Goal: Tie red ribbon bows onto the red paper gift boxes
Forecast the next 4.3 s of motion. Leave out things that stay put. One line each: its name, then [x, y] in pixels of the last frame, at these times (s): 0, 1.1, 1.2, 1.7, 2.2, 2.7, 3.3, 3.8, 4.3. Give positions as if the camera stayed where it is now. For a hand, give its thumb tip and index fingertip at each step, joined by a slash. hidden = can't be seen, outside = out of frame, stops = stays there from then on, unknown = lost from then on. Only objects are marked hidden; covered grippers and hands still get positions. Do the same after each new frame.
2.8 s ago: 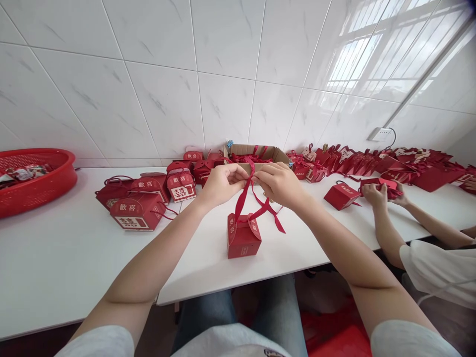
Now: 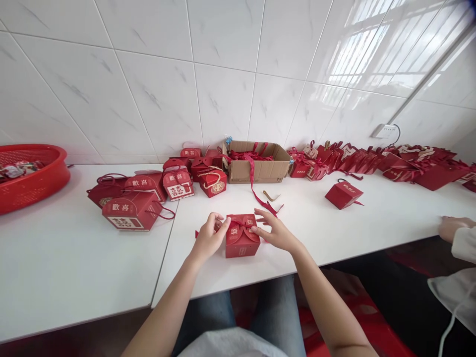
red satin ribbon: [242, 225] [242, 228] [242, 228] [243, 227] [241, 228] [243, 229] [247, 225] [252, 222] [249, 220]
left hand: [229, 220]/[224, 224] [237, 227]/[231, 230] [238, 227]/[231, 231] [238, 228]/[234, 230] [231, 225]/[228, 238] [231, 225]/[226, 238] [236, 224]/[239, 224] [248, 217]/[253, 219] [245, 221]/[251, 219]
right hand: [253, 228]/[253, 210] [248, 234]/[248, 214] [248, 237]/[242, 219] [249, 226]/[245, 215] [254, 222]/[251, 211] [258, 224]/[265, 235] [264, 225]/[257, 231] [259, 224]/[255, 218] [250, 223]/[246, 223]

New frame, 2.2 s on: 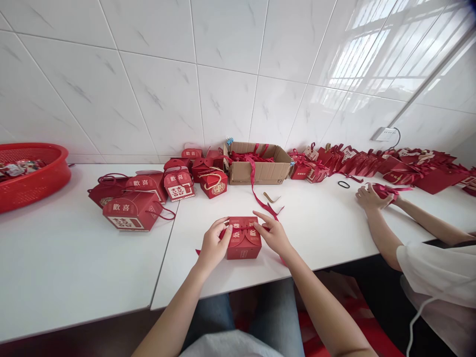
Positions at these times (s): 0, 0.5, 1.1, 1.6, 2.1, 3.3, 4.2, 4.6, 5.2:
red satin ribbon: [242, 229] [244, 230] [248, 226] [254, 223] [250, 221] [247, 223] [245, 225] [248, 218] [246, 223]
left hand: [232, 226]/[229, 239] [232, 226]/[227, 239] [238, 225]/[240, 225] [249, 219]/[254, 220] [247, 223]/[252, 220] [250, 214]/[251, 215] [236, 225]/[227, 234] [252, 213]/[254, 219] [239, 222]/[238, 227]
right hand: [255, 223]/[252, 212] [259, 225]/[266, 236] [265, 227]/[258, 232] [260, 226]/[256, 219] [251, 224]/[247, 225] [247, 223]/[245, 224] [245, 226]/[247, 231] [245, 229]/[248, 238] [244, 225]/[249, 218]

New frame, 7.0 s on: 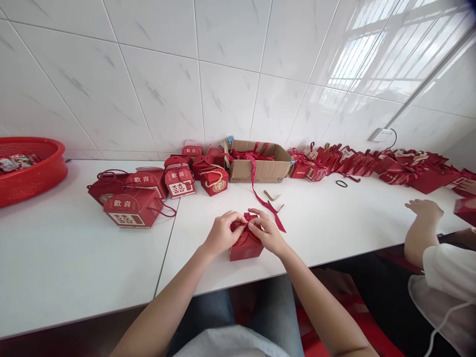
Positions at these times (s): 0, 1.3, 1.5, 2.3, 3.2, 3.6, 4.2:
red satin ribbon: [246, 221] [250, 230] [249, 231] [244, 232] stops
left hand: [242, 225]/[246, 225] [239, 227]/[245, 228] [240, 227]/[246, 229] [234, 224]/[240, 227] [240, 228]/[243, 230] [240, 229]/[236, 231] [237, 220]/[236, 225]
right hand: [249, 224]/[246, 230] [256, 228]/[254, 225] [252, 218]/[247, 211] [253, 230]/[240, 226] [254, 229]/[240, 233] [253, 230]/[240, 225] [254, 233]/[237, 235]

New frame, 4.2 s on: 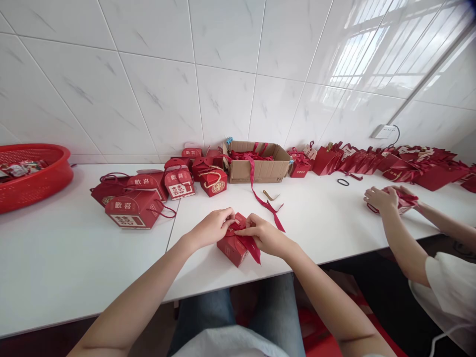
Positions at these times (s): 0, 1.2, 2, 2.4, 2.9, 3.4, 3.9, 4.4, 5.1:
left hand: [234, 220]/[233, 225] [236, 229]/[232, 231] [240, 224]/[230, 231] [240, 225]/[231, 232] [238, 224]/[228, 230] [239, 229]/[232, 235] [240, 229]/[231, 236] [243, 234]/[235, 240] [239, 219]/[227, 222]
right hand: [251, 233]/[234, 235] [250, 231]/[238, 229] [249, 223]/[239, 221] [249, 225]/[241, 225] [247, 227]/[239, 226] [249, 234]/[240, 234] [247, 232]/[239, 231] [253, 241]/[246, 239] [243, 213]/[252, 224]

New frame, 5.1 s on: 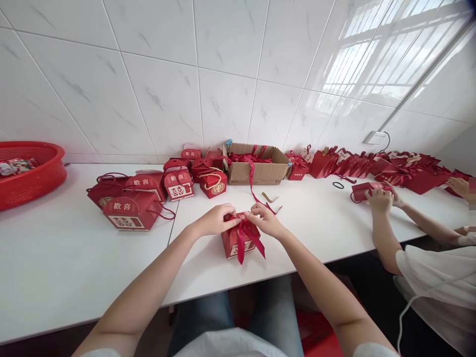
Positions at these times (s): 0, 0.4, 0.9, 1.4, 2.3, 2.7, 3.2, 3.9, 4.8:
left hand: [241, 220]/[229, 223] [235, 220]/[228, 223] [240, 216]/[229, 223] [239, 219]/[228, 225] [238, 221]/[228, 227] [236, 219]/[227, 227] [238, 218]/[230, 229] [243, 221]/[224, 224] [246, 221]/[244, 224]
right hand: [244, 214]/[253, 225] [240, 219]/[250, 222] [242, 218]/[254, 224] [244, 219]/[258, 226] [240, 226]/[256, 232] [239, 229]/[254, 233] [249, 219]/[256, 227] [246, 220]/[259, 230] [252, 217]/[259, 227]

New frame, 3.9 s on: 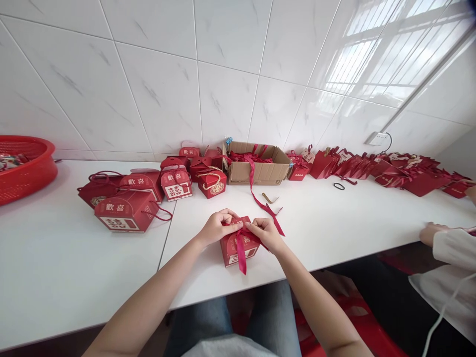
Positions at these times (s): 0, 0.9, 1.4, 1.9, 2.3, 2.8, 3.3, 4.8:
left hand: [243, 225]/[223, 227] [246, 224]/[244, 227] [246, 233]/[243, 235] [245, 234]/[243, 235] [246, 234]/[243, 235] [247, 231]/[243, 233] [249, 230]/[245, 229] [242, 226]/[239, 219]
right hand: [246, 223]/[260, 233] [253, 220]/[259, 231] [247, 217]/[263, 226] [248, 216]/[260, 226] [259, 237]/[265, 253] [248, 257]/[251, 279] [252, 282]/[257, 297] unknown

